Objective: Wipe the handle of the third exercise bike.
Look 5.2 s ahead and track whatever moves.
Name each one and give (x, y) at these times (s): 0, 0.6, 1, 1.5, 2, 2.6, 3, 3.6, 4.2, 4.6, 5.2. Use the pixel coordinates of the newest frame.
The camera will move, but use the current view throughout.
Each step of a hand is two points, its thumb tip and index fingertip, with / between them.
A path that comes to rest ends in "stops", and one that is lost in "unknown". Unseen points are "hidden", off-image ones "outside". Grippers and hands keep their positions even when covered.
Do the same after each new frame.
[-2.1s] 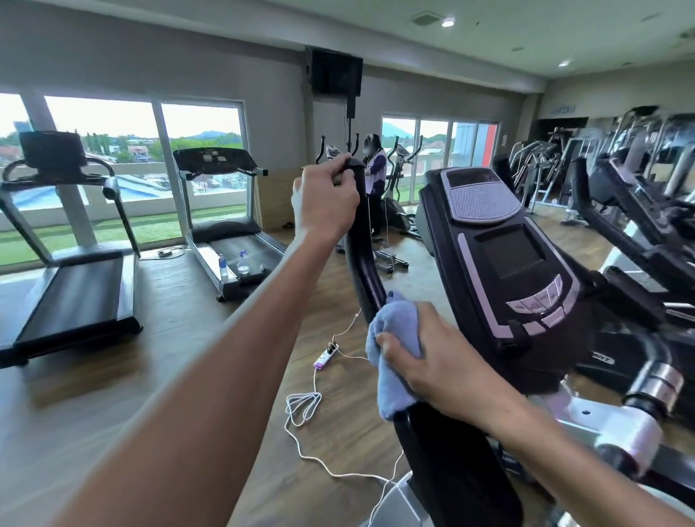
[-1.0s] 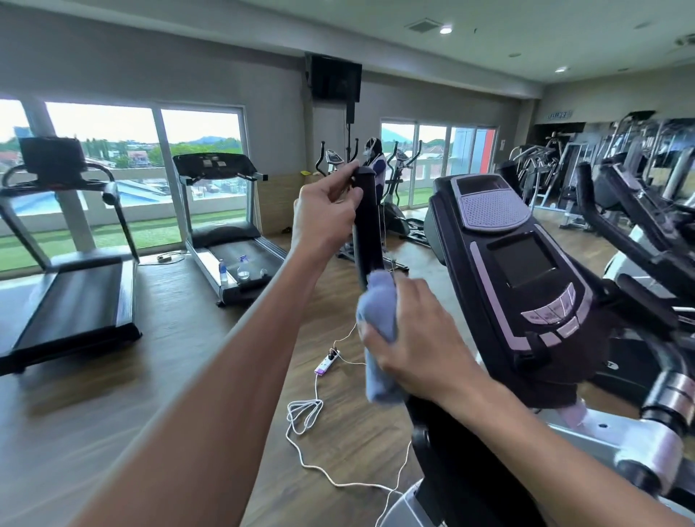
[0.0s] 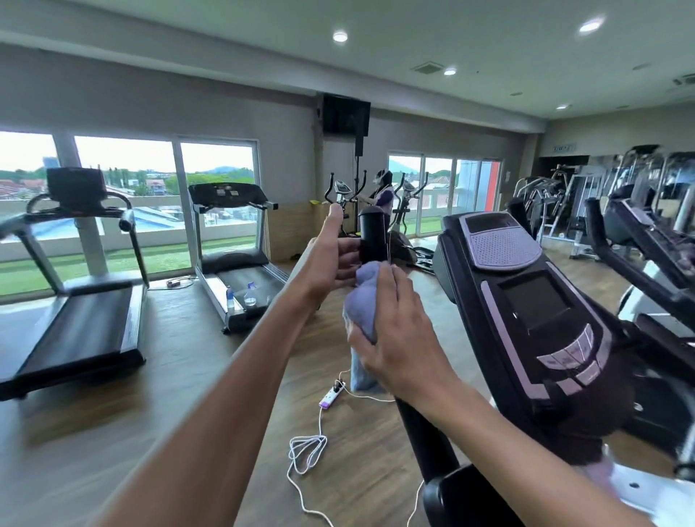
light blue cleaning cloth: (364, 315) (394, 395) (471, 371) outside outside outside outside (454, 496) outside outside outside
left hand: (337, 207)/(370, 249) (353, 221)/(372, 241) (372, 289)/(388, 295) (379, 310)/(366, 282) (379, 316)/(353, 287) (380, 317)/(353, 290) (380, 317)/(353, 291) (377, 316)/(354, 290) (382, 316)/(360, 294) (428, 383)/(388, 363) (444, 408)/(431, 423)
right hand: (347, 321)/(384, 262) (377, 385)/(396, 327) (447, 369)/(464, 302) outside/(456, 481) outside (444, 511)/(429, 467) outside/(408, 488) (436, 446)/(433, 410) outside/(466, 484) outside outside

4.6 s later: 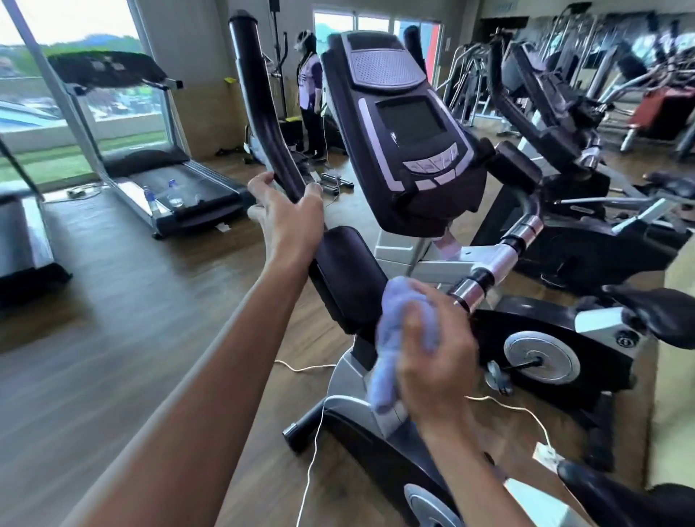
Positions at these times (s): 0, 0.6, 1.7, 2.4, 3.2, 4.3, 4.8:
light blue cleaning cloth: (400, 331) (399, 340) (409, 354) (408, 345) (413, 341) (427, 319) (422, 267)
left hand: (308, 183)/(278, 176) (323, 202)/(310, 211) (321, 200)/(297, 207) (321, 200)/(289, 208) (321, 203)/(294, 212) (321, 201)/(296, 211) (320, 192)/(310, 214)
right hand: (416, 297)/(408, 285) (406, 303)/(403, 326) (412, 305)/(415, 334) (412, 288)/(403, 289) (410, 312)/(403, 309) (427, 278)/(434, 302) (457, 237)/(434, 251)

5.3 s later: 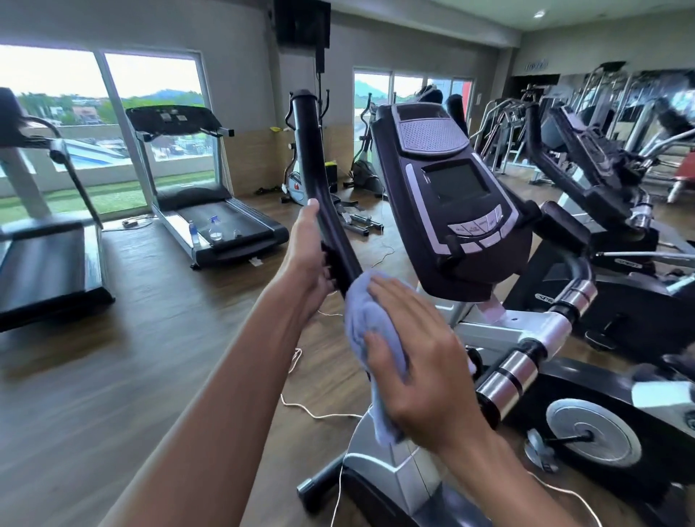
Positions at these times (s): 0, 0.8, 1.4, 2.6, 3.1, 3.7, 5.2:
light blue cleaning cloth: (372, 337) (318, 235) (322, 231) (295, 193) (316, 159) (301, 134) (324, 200)
left hand: (322, 200)/(350, 239) (271, 180)/(334, 224) (290, 172)/(313, 201) (263, 172)/(287, 191) (323, 164)/(268, 144) (323, 125)/(270, 109) (326, 186)/(284, 166)
right hand: (373, 327)/(369, 287) (302, 208)/(327, 178) (305, 216)/(330, 215) (278, 178)/(316, 143) (342, 172)/(330, 131) (301, 88)/(295, 84) (302, 92)/(295, 86)

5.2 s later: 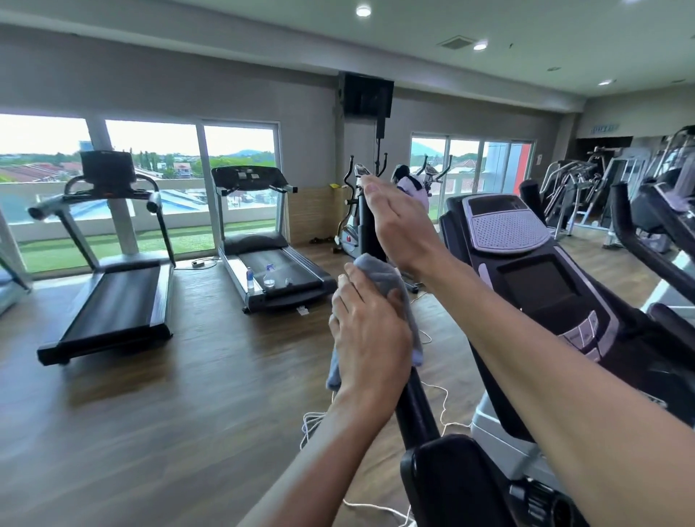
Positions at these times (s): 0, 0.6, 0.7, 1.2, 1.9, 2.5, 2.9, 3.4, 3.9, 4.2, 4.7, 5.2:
light blue cleaning cloth: (382, 299) (399, 356) (393, 363) (373, 350) (381, 321) outside outside (630, 512) (667, 481) (629, 470) (680, 525) (647, 524)
left hand: (386, 285)/(343, 259) (408, 357)/(412, 327) (419, 349)/(419, 332) (415, 334)/(410, 344) (411, 288)/(399, 307) outside outside/(640, 505) outside (654, 428)/(684, 450) (594, 412)/(638, 440) (613, 448)/(622, 497) (601, 522)/outside
right hand: (369, 192)/(362, 182) (420, 257)/(404, 240) (442, 347)/(433, 296) (440, 451)/(466, 385) outside/(450, 473) outside outside outside (643, 487)/(661, 457) (631, 488)/(640, 475) outside/(632, 487) outside/(612, 509)

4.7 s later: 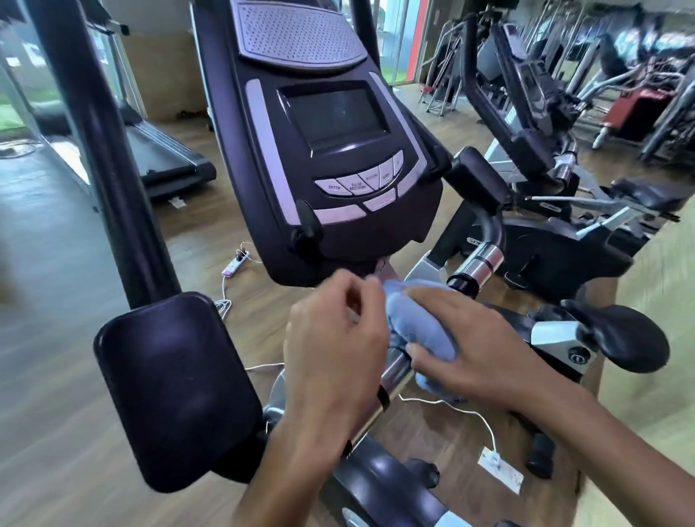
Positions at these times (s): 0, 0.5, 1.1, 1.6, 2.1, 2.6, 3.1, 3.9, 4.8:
light blue cleaning cloth: (420, 328) (401, 333) (389, 327) (407, 304) (408, 307) (412, 343) (313, 418) (348, 428) (252, 439)
left hand: (368, 277)/(369, 318) (348, 342)/(345, 364) (346, 364)/(342, 381) (359, 370)/(352, 392) (367, 354)/(359, 381) (335, 304)/(354, 343) (249, 312)/(260, 307) (45, 306)/(150, 274) (2, 303)/(133, 268)
right hand: (413, 343)/(396, 307) (403, 346)/(381, 328) (395, 336)/(383, 324) (392, 291)/(392, 291) (393, 292)/(401, 293) (402, 336)/(391, 315) (290, 420)/(291, 399) (355, 409)/(352, 401) (282, 395)/(270, 379)

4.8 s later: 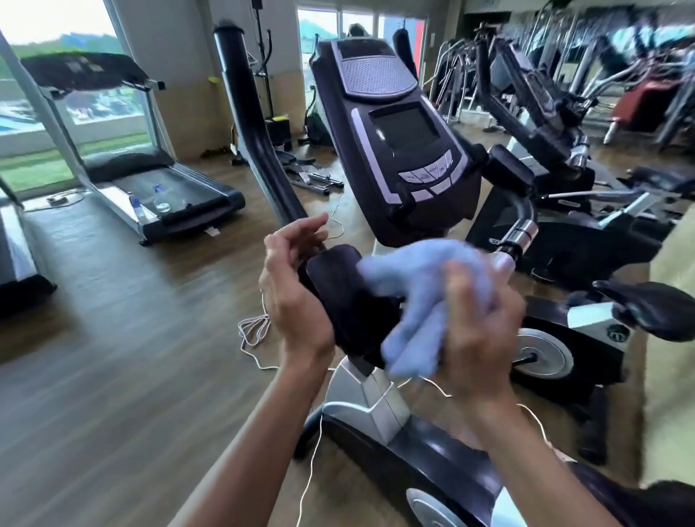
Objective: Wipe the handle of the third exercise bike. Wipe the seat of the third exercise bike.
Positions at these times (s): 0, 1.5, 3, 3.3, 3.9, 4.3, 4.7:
light blue cleaning cloth: (426, 296) outside (687, 496) outside (656, 497) outside outside
left hand: (270, 240)/(319, 225) (643, 502)/(648, 518) (581, 428)/(593, 439) (564, 413)/(575, 425) outside/(676, 479) outside outside
right hand: (447, 261)/(428, 267) outside (640, 453)/(628, 456) (694, 481)/(682, 472) outside outside outside

